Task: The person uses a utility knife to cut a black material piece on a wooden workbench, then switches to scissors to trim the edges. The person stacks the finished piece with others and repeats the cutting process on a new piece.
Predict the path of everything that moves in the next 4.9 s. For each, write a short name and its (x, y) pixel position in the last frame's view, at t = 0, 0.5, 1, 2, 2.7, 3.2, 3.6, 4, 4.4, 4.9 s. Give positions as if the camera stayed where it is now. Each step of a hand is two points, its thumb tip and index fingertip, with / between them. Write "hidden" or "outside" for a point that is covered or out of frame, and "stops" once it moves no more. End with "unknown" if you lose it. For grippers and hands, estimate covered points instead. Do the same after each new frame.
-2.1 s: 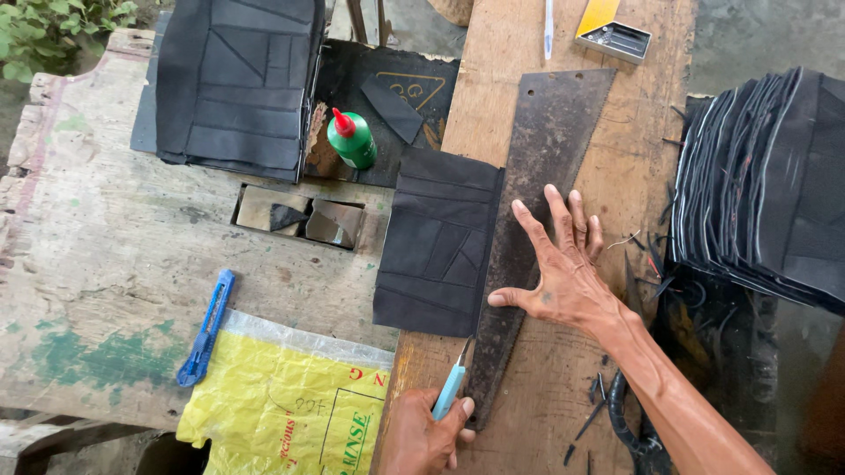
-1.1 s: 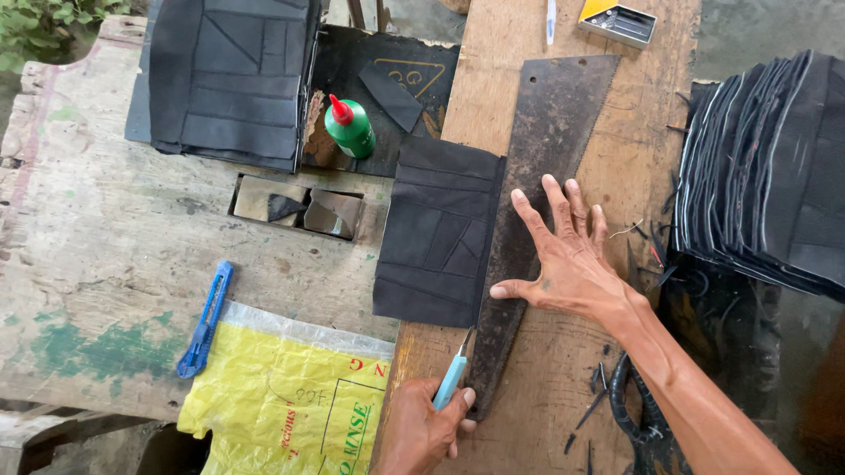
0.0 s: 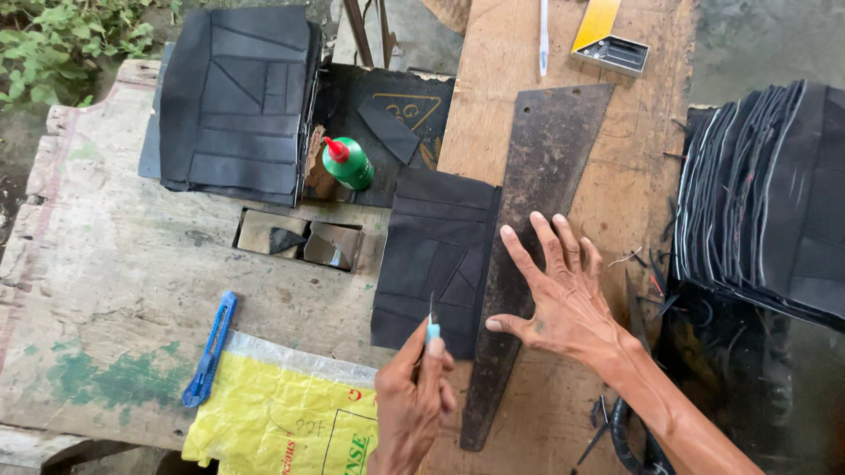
light blue utility knife: (432, 342) (487, 253) (490, 247) (491, 245) (481, 319) (475, 352) (474, 309) (491, 247) stops
rusty saw blade: (531, 239) (531, 234) (531, 230) (531, 222) (533, 222) (533, 221) (529, 233) stops
left hand: (438, 348)/(441, 321) (491, 251)/(496, 246) (494, 244)/(497, 251) (496, 246)/(491, 261) (483, 328)/(481, 329) (478, 362)/(477, 361) (474, 315)/(478, 306) (494, 248)/(495, 249) (496, 246)/(495, 256) (496, 255)/(494, 260)

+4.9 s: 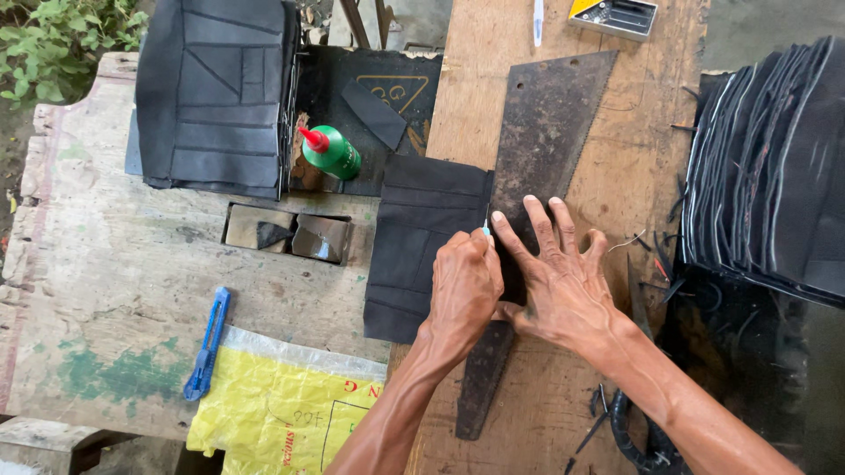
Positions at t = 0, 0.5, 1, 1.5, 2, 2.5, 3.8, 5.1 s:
light blue utility knife: (486, 234) (481, 262) (469, 317) (470, 332) (471, 340) (476, 259) (485, 232) (485, 230)
left hand: (489, 243)/(487, 249) (483, 274)/(482, 282) (468, 331)/(467, 362) (472, 343)/(473, 340) (473, 352)/(473, 350) (478, 263)/(484, 255) (491, 242)/(487, 247) (489, 240)/(486, 248)

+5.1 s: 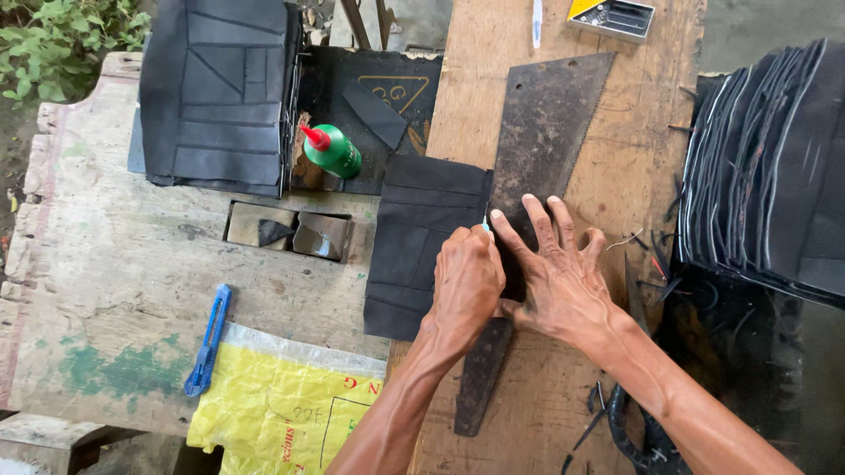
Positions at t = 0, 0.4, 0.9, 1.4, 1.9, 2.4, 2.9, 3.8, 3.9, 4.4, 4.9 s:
light blue utility knife: (485, 228) (485, 236) (473, 309) (472, 313) (470, 338) (467, 339) (475, 419) (480, 412) stops
rusty saw blade: (523, 214) (524, 213) (526, 211) (527, 211) (525, 210) (527, 217) (527, 231) (531, 229) stops
left hand: (489, 239)/(486, 246) (487, 251)/(483, 255) (477, 321)/(472, 327) (474, 323)/(471, 331) (472, 353)/(470, 350) (470, 351)/(466, 348) (488, 427)/(467, 385) (490, 410)/(476, 379) stops
right hand: (507, 314)/(494, 216) (508, 308)/(497, 217) (493, 314)/(497, 215) (491, 315)/(495, 213) (492, 313)/(496, 213) (489, 311)/(498, 218) (509, 278)/(524, 239) (513, 266)/(528, 222) (513, 266)/(527, 222) (514, 265)/(518, 224) (515, 267)/(518, 224)

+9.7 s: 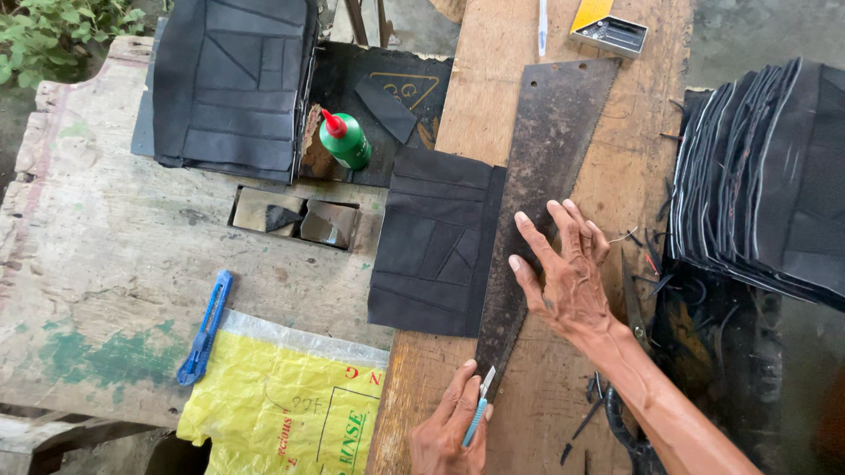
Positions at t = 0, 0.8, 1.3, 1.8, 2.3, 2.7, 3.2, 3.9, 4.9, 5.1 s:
light blue utility knife: (478, 410) (477, 409) (476, 409) (477, 408) (315, 383) (331, 310) (337, 301) (323, 296) (315, 291) (308, 255)
rusty saw blade: (536, 218) (533, 219) (534, 219) (535, 217) (540, 194) stops
left hand: (484, 409)/(475, 375) (483, 406)/(474, 372) (483, 408)/(473, 373) (485, 408)/(475, 373) (317, 358)/(331, 335) (324, 265)/(348, 271) (328, 258)/(343, 285) (328, 258)/(342, 287) (315, 251)/(331, 278) (313, 260)/(313, 260)
right hand: (514, 263)/(521, 217) (499, 297)/(519, 221) (500, 299)/(521, 218) (495, 300)/(520, 216) (483, 270)/(500, 210) (366, 217)/(364, 211) (361, 220)/(359, 214) stops

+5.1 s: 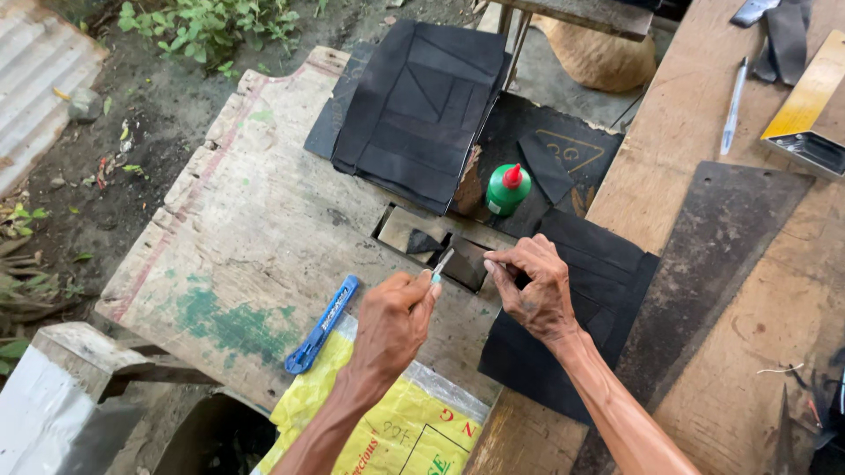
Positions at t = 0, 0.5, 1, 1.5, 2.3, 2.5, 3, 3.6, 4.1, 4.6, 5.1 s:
light blue utility knife: (432, 284) (431, 278) (446, 300) (448, 300) (439, 288) (436, 283) (450, 296) (436, 283) (447, 292) (427, 323) (431, 322)
left hand: (438, 291)/(433, 289) (437, 298)/(435, 294) (444, 303)/(441, 293) (441, 304)/(439, 295) (442, 304)/(439, 291) (440, 302)/(438, 294) (445, 300)/(442, 289) (440, 306)/(437, 295) (437, 303)/(440, 282) (444, 291)/(446, 323) (444, 294)/(446, 323)

